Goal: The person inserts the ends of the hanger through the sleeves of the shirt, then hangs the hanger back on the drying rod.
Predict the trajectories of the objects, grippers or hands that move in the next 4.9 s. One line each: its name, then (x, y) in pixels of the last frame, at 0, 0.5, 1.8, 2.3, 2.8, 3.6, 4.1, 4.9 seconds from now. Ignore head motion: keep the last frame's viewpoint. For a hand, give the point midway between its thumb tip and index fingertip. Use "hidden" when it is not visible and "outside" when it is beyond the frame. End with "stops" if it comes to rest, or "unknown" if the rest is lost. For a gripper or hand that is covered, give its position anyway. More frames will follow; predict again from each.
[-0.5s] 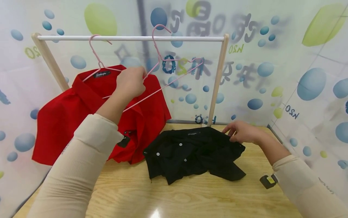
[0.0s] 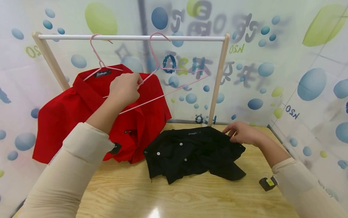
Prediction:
pink wire hanger: (161, 81) (157, 98) (171, 138) (179, 138) (185, 137) (193, 136) (196, 136) (202, 136)
left hand: (135, 90) (132, 105) (147, 143) (154, 139) (162, 139) (170, 140) (172, 139) (175, 134)
right hand: (224, 137) (224, 136) (223, 138) (213, 139) (207, 142) (206, 143) (204, 124) (206, 127)

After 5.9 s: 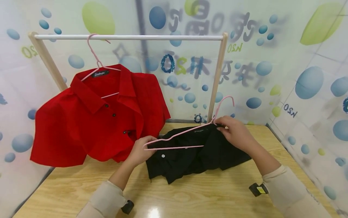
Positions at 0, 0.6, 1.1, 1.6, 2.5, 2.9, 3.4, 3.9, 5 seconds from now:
pink wire hanger: (209, 134) (211, 130) (211, 130) (208, 133) (202, 132) (199, 129) (199, 129) (198, 130) (191, 130)
black button-up shirt: (196, 151) (196, 149) (195, 149) (193, 148) (187, 147) (184, 143) (184, 144) (186, 147) (187, 147)
left hand: (154, 145) (146, 136) (145, 129) (146, 125) (184, 143) (193, 152) (188, 148) (171, 129) (162, 127)
right hand: (213, 126) (216, 124) (216, 125) (213, 126) (208, 125) (207, 124) (207, 122) (204, 123) (208, 126)

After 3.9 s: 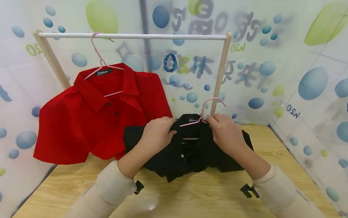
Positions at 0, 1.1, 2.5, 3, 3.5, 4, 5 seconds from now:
pink wire hanger: (201, 130) (193, 130) (158, 112) (141, 108) (134, 103) (134, 99) (137, 91)
black button-up shirt: (188, 147) (189, 147) (167, 135) (156, 133) (149, 130) (149, 129) (149, 126)
left hand: (174, 128) (165, 126) (124, 116) (107, 116) (101, 114) (102, 109) (107, 101)
right hand: (206, 123) (210, 126) (230, 110) (231, 114) (228, 114) (222, 105) (214, 81)

